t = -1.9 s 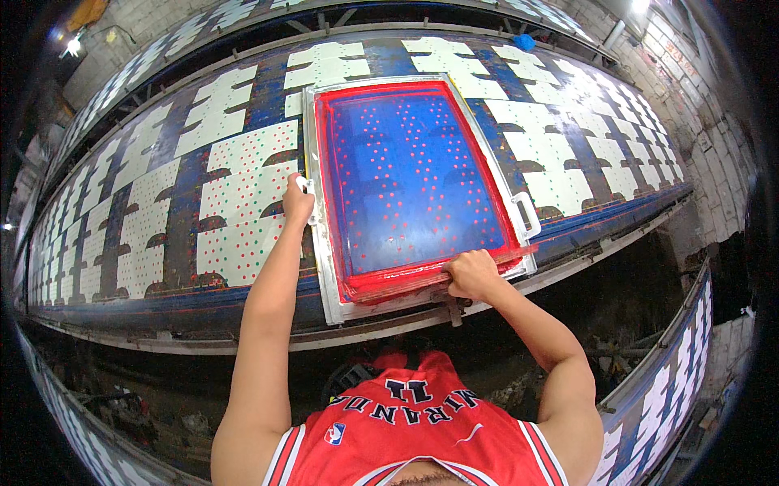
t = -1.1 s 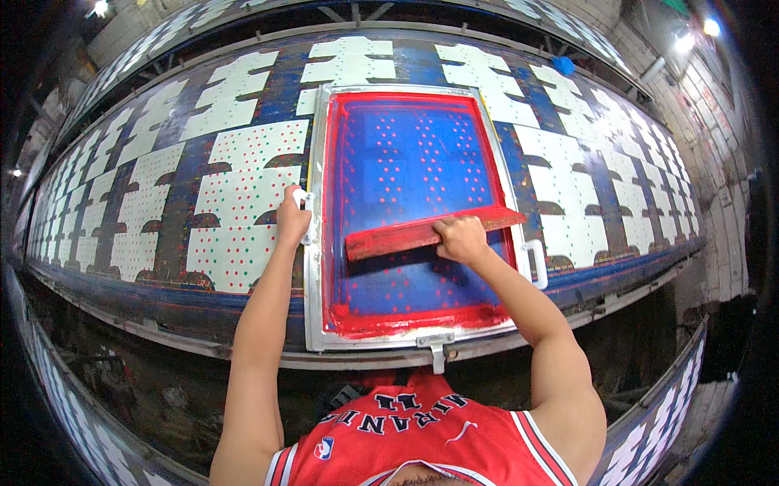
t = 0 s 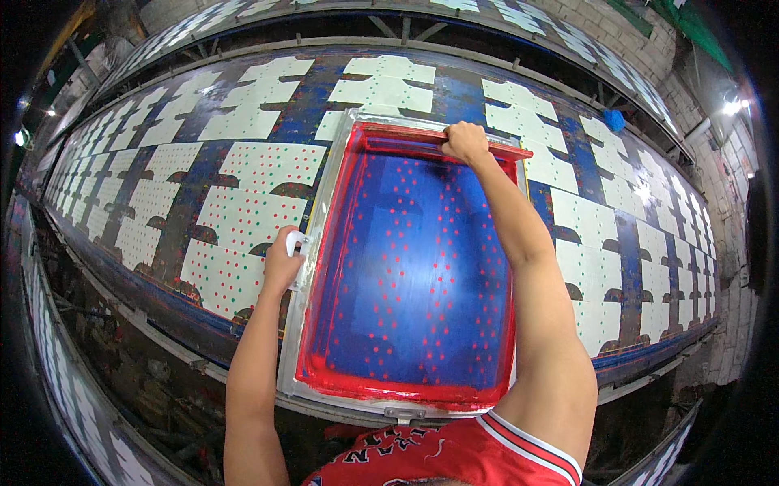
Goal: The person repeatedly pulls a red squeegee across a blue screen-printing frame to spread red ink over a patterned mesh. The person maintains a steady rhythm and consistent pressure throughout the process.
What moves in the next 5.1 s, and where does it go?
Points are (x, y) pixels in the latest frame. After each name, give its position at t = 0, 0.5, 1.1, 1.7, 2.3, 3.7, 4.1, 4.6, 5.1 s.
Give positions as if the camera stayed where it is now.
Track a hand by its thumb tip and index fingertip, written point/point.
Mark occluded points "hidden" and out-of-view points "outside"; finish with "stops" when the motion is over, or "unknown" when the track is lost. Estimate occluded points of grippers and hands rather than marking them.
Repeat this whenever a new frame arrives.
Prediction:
red squeegee: (443, 142) (444, 157) (433, 291) (409, 396) (410, 396) (498, 384) (566, 374) (566, 386) (568, 385)
blue mesh screen-printing frame: (411, 259) (414, 257) (420, 262) (424, 267) (431, 282) (519, 245) (580, 261) (578, 281) (579, 284)
left hand: (300, 257)/(295, 229) (301, 257)/(296, 231) (301, 249)/(298, 221) (302, 237)/(300, 214) (289, 238)/(283, 223) (347, 211)/(344, 207) (458, 240)/(454, 234) (474, 272)/(469, 266) (481, 273)/(474, 269)
right hand: (447, 146)/(453, 141) (444, 161)/(453, 154) (435, 300)/(440, 295) (382, 421)/(412, 398) (534, 358)/(546, 346) (597, 320)/(597, 316) (630, 319)/(630, 315) (625, 332)/(623, 330) (628, 330)/(626, 331)

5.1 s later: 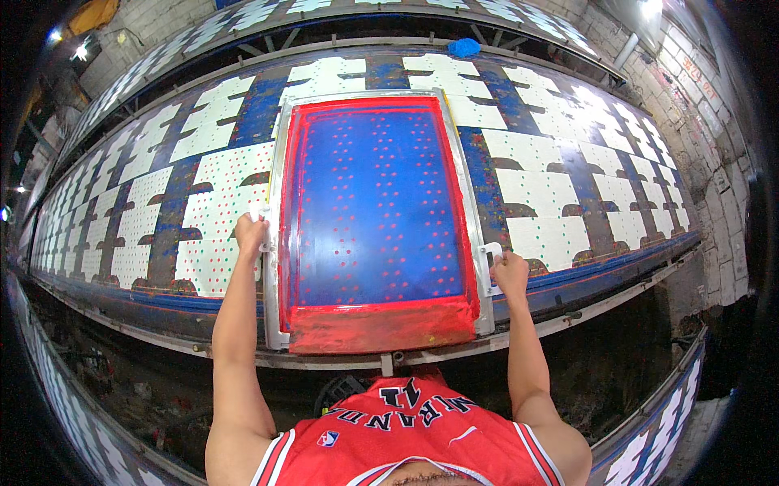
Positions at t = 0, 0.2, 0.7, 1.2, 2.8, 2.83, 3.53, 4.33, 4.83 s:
red squeegee: (382, 329) (384, 328) (381, 327) (378, 319) (371, 166) (370, 160) (368, 110) (380, 181) (388, 308)
left hand: (265, 224)/(260, 222) (268, 223)/(262, 222) (272, 227)/(254, 210) (273, 224)/(267, 200) (274, 235)/(264, 212) (274, 235)/(264, 213) (273, 234)/(262, 211) (272, 229)/(264, 207) (273, 223)/(265, 200)
right hand: (496, 258)/(499, 261) (496, 259)/(500, 263) (442, 299)/(451, 278) (416, 336)/(401, 311) (375, 174)/(378, 169) (375, 166)/(378, 161) (375, 110)/(378, 105) (386, 184)/(391, 179) (393, 315)/(396, 304)

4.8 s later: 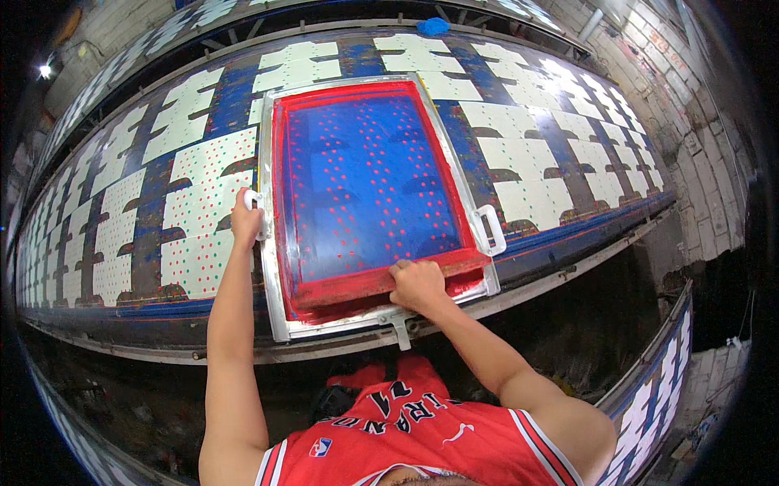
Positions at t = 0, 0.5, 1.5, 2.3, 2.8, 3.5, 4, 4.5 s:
red squeegee: (392, 281) (398, 303) (389, 303) (483, 265) (533, 260) (534, 260) (555, 251) (548, 253)
blue mesh screen-printing frame: (369, 194) (365, 190) (369, 189) (467, 156) (514, 166) (517, 172) (496, 176) (507, 176)
left hand: (259, 211)/(248, 189) (255, 209)/(241, 187) (249, 213)/(236, 209) (326, 167)/(313, 163) (412, 177)/(399, 171) (418, 182)/(401, 177) (418, 186)/(401, 177) (426, 177)/(417, 158)
right hand: (398, 287)/(399, 276) (412, 319)/(401, 302) (484, 229)/(484, 223) (555, 194)/(555, 193) (579, 199)/(578, 203) (583, 204)/(581, 208) (573, 271)/(563, 248) (565, 271)/(555, 254)

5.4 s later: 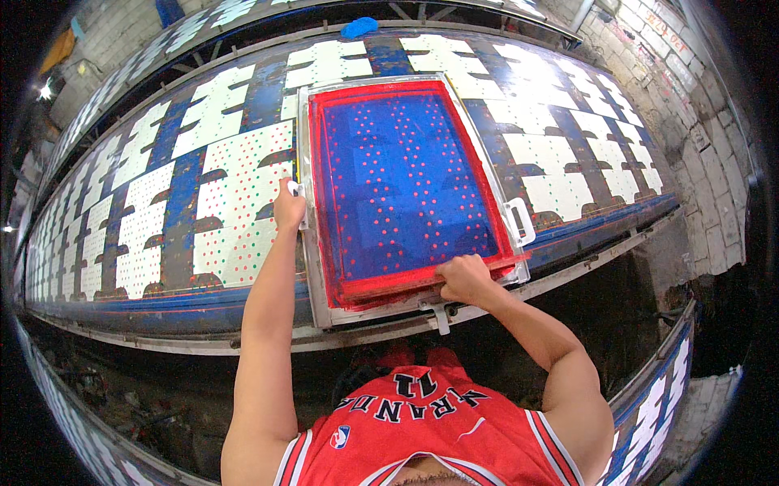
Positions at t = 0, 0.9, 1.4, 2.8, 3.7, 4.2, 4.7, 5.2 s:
red squeegee: (426, 279) (408, 170) (384, 103) (415, 213) (427, 291) (424, 291) (420, 293) (469, 267)
blue mesh screen-printing frame: (404, 191) (400, 186) (392, 186) (399, 190) (401, 190) (409, 188) (405, 187) (452, 158)
left hand: (297, 197)/(290, 179) (295, 207)/(288, 186) (296, 211)/(285, 191) (294, 201)/(286, 181) (289, 199)/(277, 192) (282, 203)/(270, 202) (282, 206)/(271, 209) (302, 162)/(290, 160)
right hand: (448, 287)/(447, 279) (414, 174)/(414, 165) (388, 104)/(389, 99) (423, 217)/(426, 210) (442, 306)/(447, 278) (515, 226)/(516, 221) (513, 222)/(513, 225) (555, 198)/(551, 205)

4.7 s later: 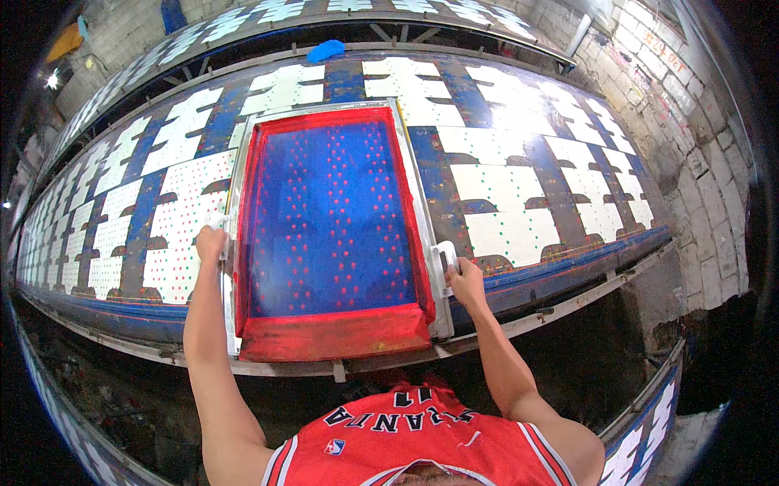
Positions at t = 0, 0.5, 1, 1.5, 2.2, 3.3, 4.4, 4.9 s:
red squeegee: (335, 334) (377, 316) (500, 300) (515, 300) (511, 302) (515, 282) (495, 180) (478, 119)
blue mesh screen-printing frame: (329, 224) (373, 195) (482, 195) (499, 200) (494, 207) (487, 210) (484, 208) (477, 204)
left hand: (220, 233)/(213, 234) (230, 194)/(221, 191) (356, 205)/(345, 204) (379, 211)/(367, 210) (380, 216)/(365, 216) (398, 204)/(388, 186) (398, 214)/(390, 192) (400, 222)/(388, 198)
right hand: (449, 267)/(450, 269) (501, 241)/(497, 249) (573, 233)/(570, 240) (579, 238)/(577, 244) (577, 240)/(577, 236) (538, 285)/(532, 277) (505, 185)/(501, 179) (476, 126)/(476, 123)

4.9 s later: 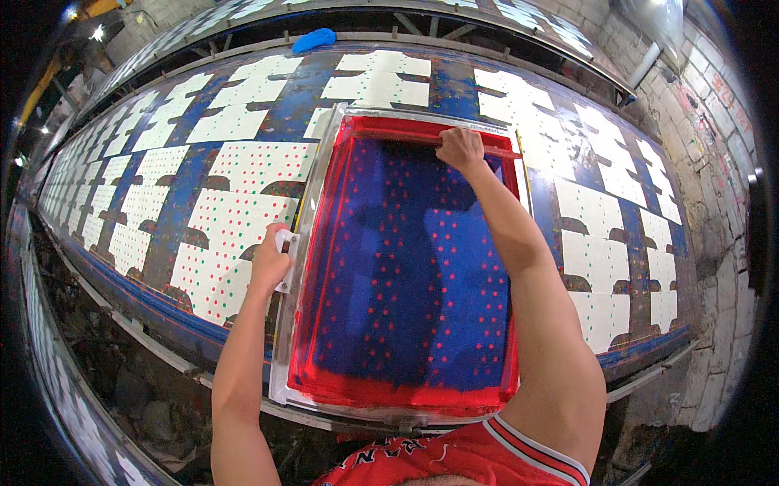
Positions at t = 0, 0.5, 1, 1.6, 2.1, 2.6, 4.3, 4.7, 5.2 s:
red squeegee: (436, 140) (440, 127) (440, 194) (414, 381) (406, 414) (406, 396) (567, 384) (571, 378) (572, 381)
blue mesh screen-printing frame: (407, 258) (409, 258) (415, 263) (424, 264) (424, 270) (426, 287) (593, 290) stops
left hand: (289, 259)/(283, 228) (288, 263)/(283, 232) (287, 254)/(284, 226) (288, 240)/(290, 215) (291, 235)/(288, 207) (288, 240)/(280, 217) (491, 271)/(475, 251) stops
right hand: (445, 148)/(449, 144) (451, 132)/(453, 128) (452, 201)/(456, 195) (426, 392)/(431, 379) (385, 431)/(416, 409) (540, 345)/(560, 337) (643, 322)/(639, 327) stops

